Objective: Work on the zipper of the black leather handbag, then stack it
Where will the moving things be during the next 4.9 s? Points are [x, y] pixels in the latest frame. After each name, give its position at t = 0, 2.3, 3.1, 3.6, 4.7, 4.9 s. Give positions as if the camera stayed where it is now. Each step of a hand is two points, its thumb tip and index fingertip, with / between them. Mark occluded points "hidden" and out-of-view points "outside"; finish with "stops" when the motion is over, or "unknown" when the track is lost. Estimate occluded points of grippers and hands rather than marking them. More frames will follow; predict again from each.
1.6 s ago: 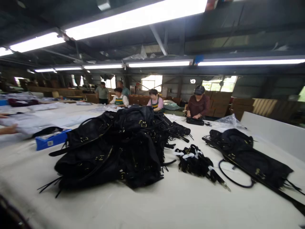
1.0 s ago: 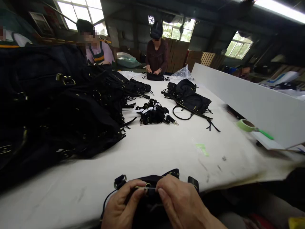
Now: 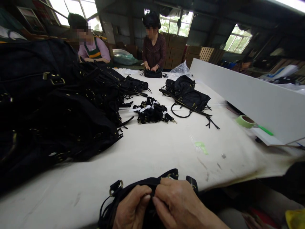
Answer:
black leather handbag: [150, 207] [149, 228] [163, 204] [159, 182] [159, 184] [162, 183]
left hand: [149, 197]/[153, 194] [118, 208]/[110, 181] [131, 165]/[122, 145] [128, 160]/[123, 156] [88, 192]/[84, 191] [107, 183]/[109, 182]
right hand: [157, 200]/[161, 207] [131, 216]/[131, 216] [150, 168]/[150, 171] [136, 170]/[135, 170] [135, 177]/[136, 181] [135, 185]/[133, 188]

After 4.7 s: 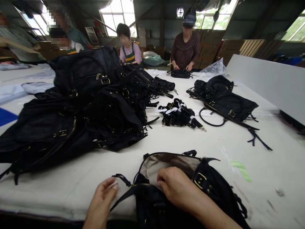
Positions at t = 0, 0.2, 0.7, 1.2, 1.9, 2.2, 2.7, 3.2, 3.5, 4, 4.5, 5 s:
black leather handbag: [186, 200] [190, 202] [185, 206] [182, 210] [182, 212] [183, 212] [179, 213] [184, 219] [184, 218] [182, 216] stops
left hand: [118, 182]/[114, 179] [135, 181]/[135, 179] [148, 177]/[146, 181] [145, 178]/[148, 181] [142, 179]/[144, 180] [142, 182]/[144, 183] [144, 177]/[141, 174] [140, 181]/[138, 177] [140, 182]/[138, 176] [140, 184]/[139, 175] [143, 186]/[144, 178] [140, 184]/[142, 188]
right hand: [160, 183]/[160, 187] [159, 191]/[156, 193] [156, 179]/[156, 181] [155, 183]/[155, 185] [155, 192]/[156, 193] [154, 187]/[155, 187] [144, 188]/[143, 188] [151, 186]/[149, 190] [151, 187]/[149, 191] [150, 186]/[150, 190] [149, 186]/[146, 189] [148, 185]/[146, 187]

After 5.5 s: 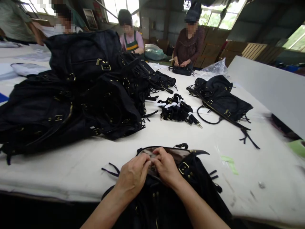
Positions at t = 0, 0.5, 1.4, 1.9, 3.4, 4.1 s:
black leather handbag: [169, 196] [162, 190] [157, 189] [158, 188] [158, 187] [158, 184]
left hand: [149, 161]/[150, 164] [147, 161]/[153, 159] [145, 165]/[151, 163] [147, 166]/[148, 161] [146, 165]/[146, 169] [146, 166]/[148, 166]
right hand: [153, 159]/[151, 154] [151, 157]/[149, 157] [151, 162]/[151, 159] [150, 161]/[153, 161] [150, 162]/[153, 165] [149, 162]/[150, 163]

